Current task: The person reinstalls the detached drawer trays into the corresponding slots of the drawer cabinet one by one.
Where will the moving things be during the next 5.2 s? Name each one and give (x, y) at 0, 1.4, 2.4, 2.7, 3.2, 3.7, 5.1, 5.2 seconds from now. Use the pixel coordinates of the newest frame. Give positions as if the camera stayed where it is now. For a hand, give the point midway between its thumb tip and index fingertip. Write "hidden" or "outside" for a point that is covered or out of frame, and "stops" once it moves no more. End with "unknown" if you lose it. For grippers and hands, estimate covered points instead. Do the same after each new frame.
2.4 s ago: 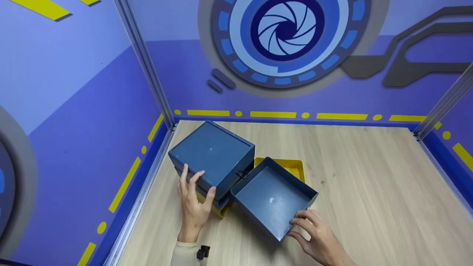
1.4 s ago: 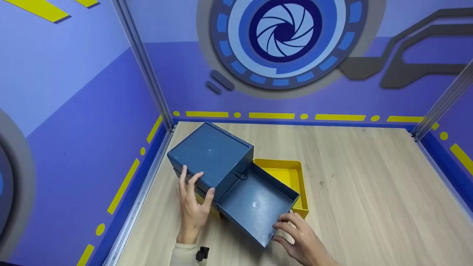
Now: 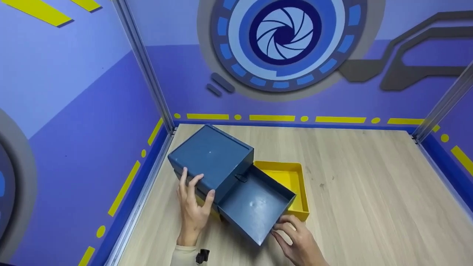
dark blue drawer tray: (256, 204) (252, 202) (251, 201) stops
right hand: (273, 234) (271, 232) (269, 230) (268, 229) (267, 227) stops

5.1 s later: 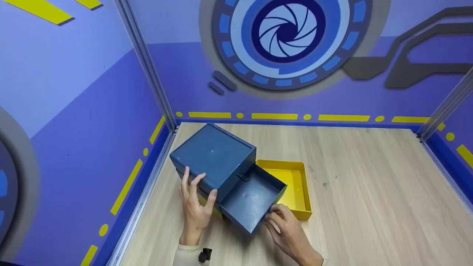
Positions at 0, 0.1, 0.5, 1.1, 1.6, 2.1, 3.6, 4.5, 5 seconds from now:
right hand: (267, 224) (268, 224) (267, 224) (266, 223) (266, 223) (265, 222) (262, 218) stops

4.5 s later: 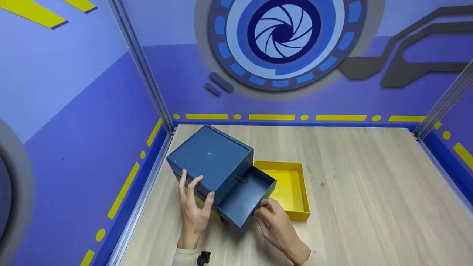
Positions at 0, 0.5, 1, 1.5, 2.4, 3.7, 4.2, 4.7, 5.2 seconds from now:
dark blue drawer tray: (242, 195) (242, 195) (242, 194) (240, 194) (239, 193) (235, 192) (235, 191) (233, 192) (232, 194)
right hand: (258, 219) (257, 218) (255, 217) (254, 215) (249, 212) (241, 205) (238, 202) stops

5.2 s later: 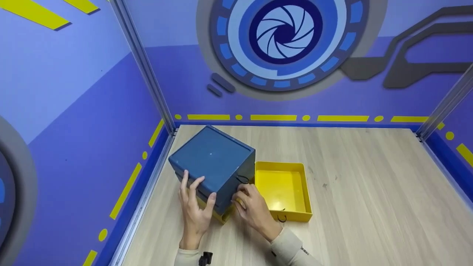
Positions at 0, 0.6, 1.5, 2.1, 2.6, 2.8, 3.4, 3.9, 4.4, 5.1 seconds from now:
yellow drawer tray: (282, 191) (282, 191) (287, 201) (267, 219) (262, 219) (262, 219) (255, 214) (254, 213) (252, 211) (248, 209)
right hand: (236, 202) (251, 208) (285, 230) (287, 248) (284, 246) (284, 245) (272, 237) (275, 236) (270, 232) (264, 228)

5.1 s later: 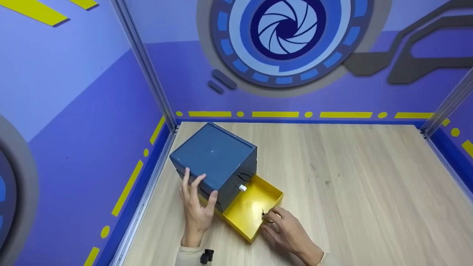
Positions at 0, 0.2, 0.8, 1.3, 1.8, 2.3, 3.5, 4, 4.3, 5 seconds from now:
yellow drawer tray: (250, 206) (249, 205) (246, 204) (245, 202) (242, 202) (241, 202) (238, 203) (235, 204) (235, 205) (238, 201)
right hand: (266, 225) (264, 223) (260, 219) (255, 215) (250, 211) (248, 210) (242, 206) (241, 203) (240, 203) (268, 153)

